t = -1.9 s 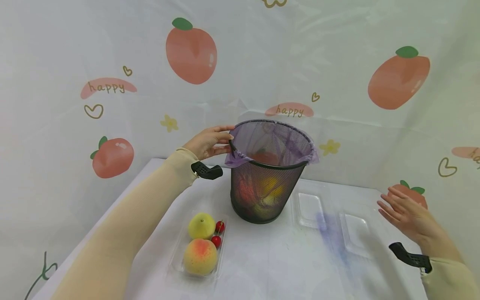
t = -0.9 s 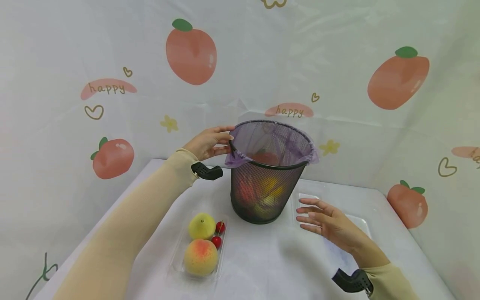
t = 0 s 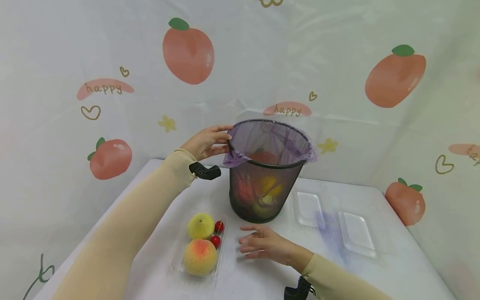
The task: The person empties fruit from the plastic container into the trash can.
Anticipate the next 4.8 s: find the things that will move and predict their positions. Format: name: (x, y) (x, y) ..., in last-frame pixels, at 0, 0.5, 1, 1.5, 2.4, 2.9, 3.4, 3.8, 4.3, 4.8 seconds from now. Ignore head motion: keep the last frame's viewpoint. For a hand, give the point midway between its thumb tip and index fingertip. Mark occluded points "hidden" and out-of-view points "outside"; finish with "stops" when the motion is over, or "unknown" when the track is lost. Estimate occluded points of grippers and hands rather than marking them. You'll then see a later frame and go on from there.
clear plastic container: (199, 247) (199, 247) (199, 247) (199, 247) (196, 246) (197, 246) (202, 248) (208, 250) (221, 252) (238, 250)
peach: (200, 257) (200, 257) (200, 257) (200, 257) (197, 256) (199, 256) (203, 259) (209, 262) (224, 265) (239, 266)
yellow pear: (201, 226) (201, 226) (201, 226) (201, 226) (199, 226) (200, 226) (203, 228) (208, 229) (218, 230) (229, 227)
pair of red cherries: (217, 234) (217, 234) (217, 234) (217, 234) (215, 232) (217, 232) (221, 234) (226, 235) (239, 236) (251, 232)
right hand: (241, 237) (228, 233) (222, 234) (220, 232) (217, 229) (218, 229) (222, 230) (228, 231) (241, 231) (256, 228)

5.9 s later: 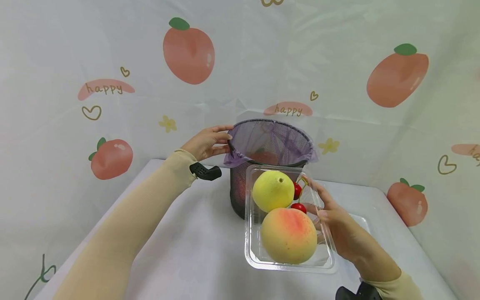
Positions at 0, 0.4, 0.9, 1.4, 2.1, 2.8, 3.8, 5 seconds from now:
clear plastic container: (286, 217) (303, 198) (312, 174) (316, 155) (315, 136) (310, 132) (304, 130) (297, 130)
peach: (289, 236) (304, 215) (312, 185) (316, 161) (314, 139) (309, 134) (301, 133) (294, 136)
yellow pear: (273, 191) (289, 172) (298, 149) (306, 132) (310, 114) (309, 110) (305, 111) (298, 112)
pair of red cherries: (297, 200) (313, 182) (322, 157) (330, 140) (332, 123) (330, 124) (324, 121) (315, 119)
right hand: (310, 194) (326, 176) (336, 156) (342, 137) (342, 116) (338, 112) (332, 110) (323, 107)

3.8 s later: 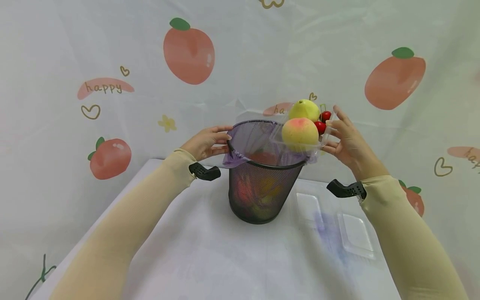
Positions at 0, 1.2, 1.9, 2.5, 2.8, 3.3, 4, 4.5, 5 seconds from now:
clear plastic container: (303, 131) (296, 131) (290, 129) (288, 128) (287, 128) (286, 128) stops
peach: (300, 134) (293, 136) (287, 138) (285, 138) (284, 139) (282, 140) stops
yellow pear: (304, 112) (297, 113) (290, 115) (287, 113) (285, 114) (283, 115) stops
pair of red cherries: (323, 122) (314, 120) (307, 118) (304, 115) (302, 115) (300, 115) (299, 114) stops
right hand: (331, 111) (322, 108) (311, 108) (306, 105) (304, 104) (301, 105) (298, 104) (295, 104) (294, 105)

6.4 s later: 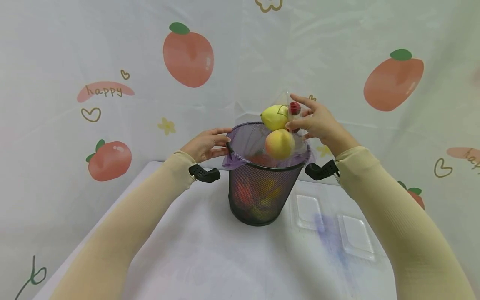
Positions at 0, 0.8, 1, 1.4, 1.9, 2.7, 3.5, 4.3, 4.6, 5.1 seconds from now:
clear plastic container: (283, 130) (289, 122) (290, 123) (293, 122) (299, 120) (303, 124) (307, 141) (313, 161) (314, 166) (314, 184)
right hand: (288, 109) (297, 99) (299, 98) (307, 94) (322, 95) (330, 108) (333, 126) (335, 146) (337, 154) (338, 169)

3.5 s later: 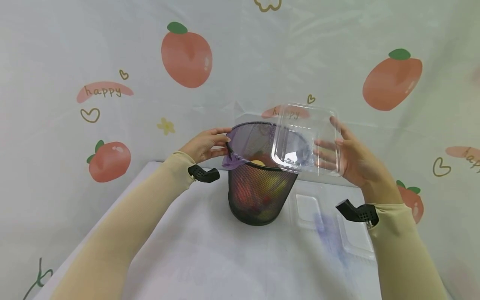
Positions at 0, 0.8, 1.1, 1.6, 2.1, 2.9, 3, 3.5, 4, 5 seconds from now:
clear plastic container: (306, 141) (311, 161) (313, 167) (313, 184) (317, 210) (302, 240) (299, 245) (286, 255) (273, 263) (272, 262)
right hand: (332, 126) (334, 147) (336, 154) (337, 169) (339, 190) (321, 220) (317, 222) (303, 235) (291, 244) (289, 244)

